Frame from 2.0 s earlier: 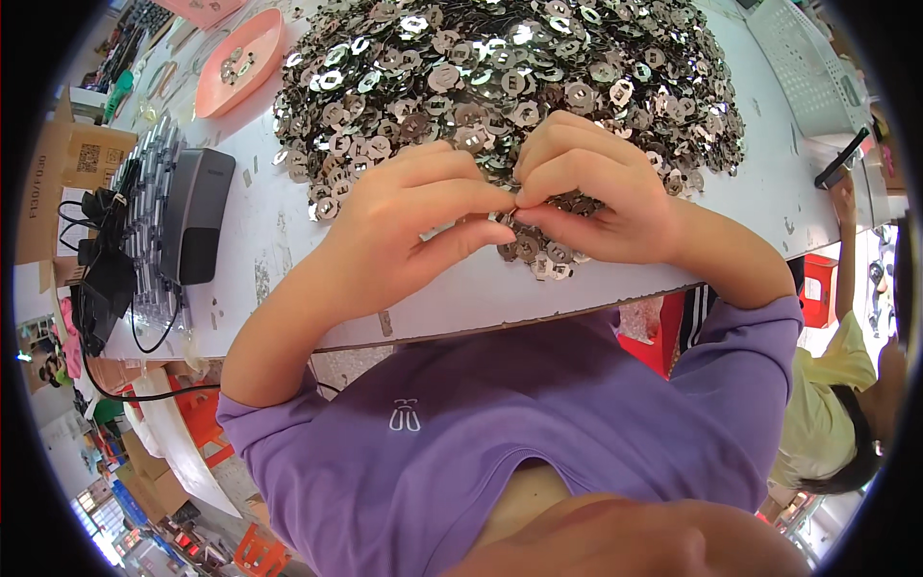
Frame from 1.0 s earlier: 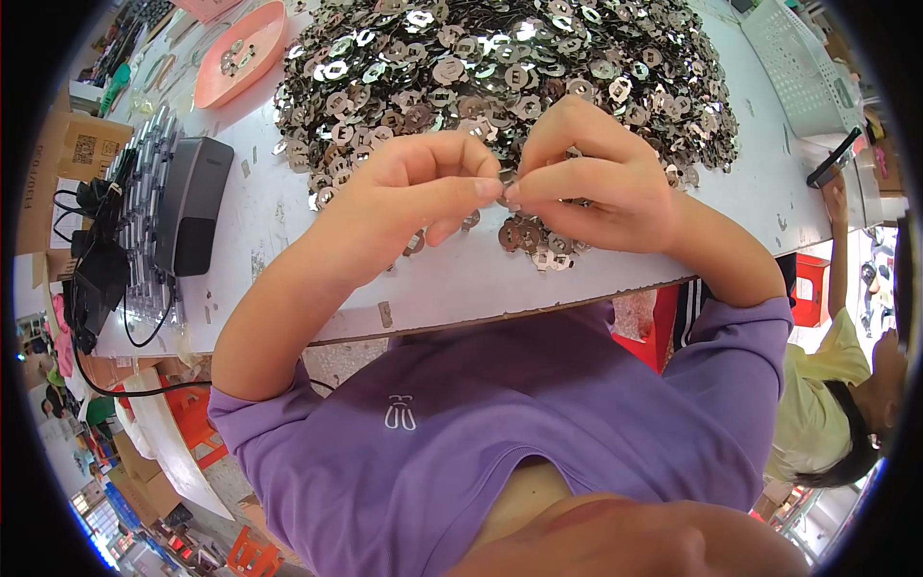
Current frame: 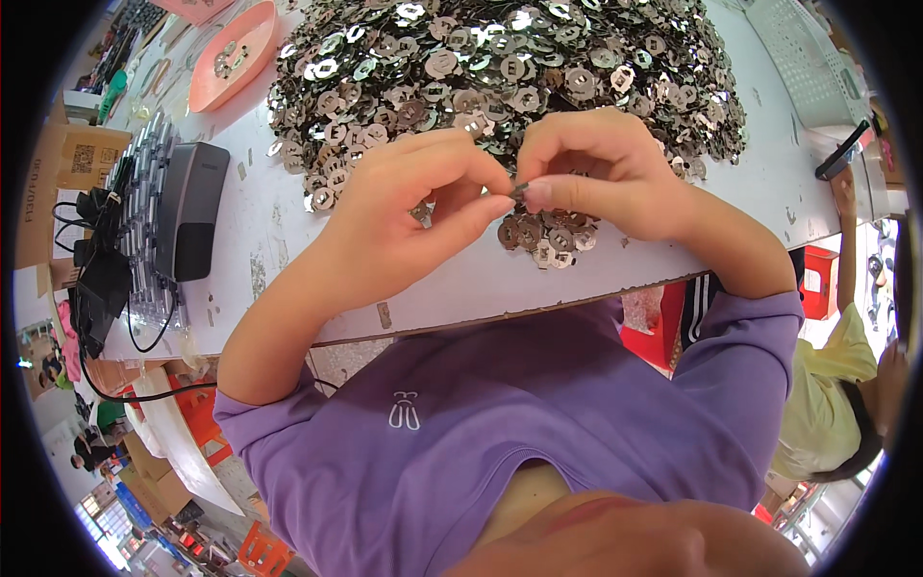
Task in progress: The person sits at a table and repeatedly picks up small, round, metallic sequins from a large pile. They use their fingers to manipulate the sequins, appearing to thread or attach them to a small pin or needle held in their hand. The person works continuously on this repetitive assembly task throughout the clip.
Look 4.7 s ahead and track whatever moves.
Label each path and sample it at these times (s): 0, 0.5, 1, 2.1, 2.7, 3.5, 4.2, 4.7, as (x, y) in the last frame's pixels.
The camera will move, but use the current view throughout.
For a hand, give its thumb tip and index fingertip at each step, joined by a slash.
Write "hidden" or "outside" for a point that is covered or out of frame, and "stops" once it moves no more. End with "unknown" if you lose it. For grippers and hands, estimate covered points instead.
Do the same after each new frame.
round metal sequin: (521, 192) (522, 80) hidden hidden hidden hidden hidden hidden
round metal sequin: hidden hidden hidden hidden (518, 200) (512, 197) (513, 178) hidden
left hand: (488, 207)/(493, 198) (457, 192)/(464, 177) (447, 249)/(427, 239) (484, 242)/(482, 225) (496, 214)/(492, 200) (455, 224)/(486, 198) (485, 191)/(493, 171) (445, 174)/(452, 129)
right hand: (530, 198)/(528, 191) (531, 73)/(530, 77) outside (557, 190)/(558, 173) (524, 219)/(528, 193) (513, 197)/(512, 203) (544, 196)/(536, 188) outside

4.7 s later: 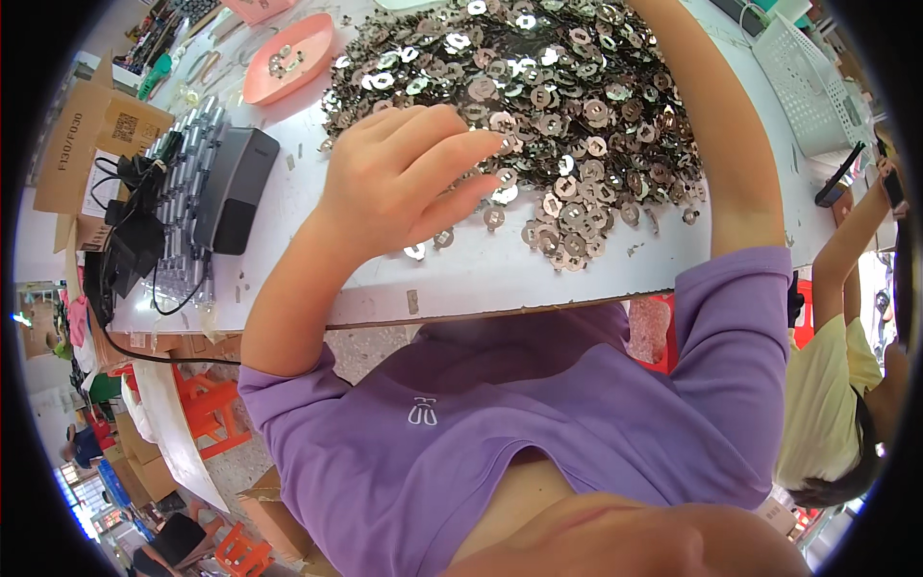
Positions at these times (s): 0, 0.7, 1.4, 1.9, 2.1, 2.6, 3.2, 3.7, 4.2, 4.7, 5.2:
left hand: (484, 180)/(495, 140) (501, 231)/(506, 221) (483, 215)/(487, 204) (492, 216)/(500, 210) (479, 235)/(497, 218) (490, 221)/(510, 204) (524, 188)/(521, 213) (512, 207)/(519, 203) (494, 229)/(506, 216) (507, 232)/(511, 221) (515, 244)/(517, 229)
right hand: outside (577, 156)/(563, 136) (557, 198)/(557, 176) (537, 223)/(531, 193) (541, 223)/(542, 201) (553, 199)/(550, 190) (551, 201)/(540, 194) outside unknown

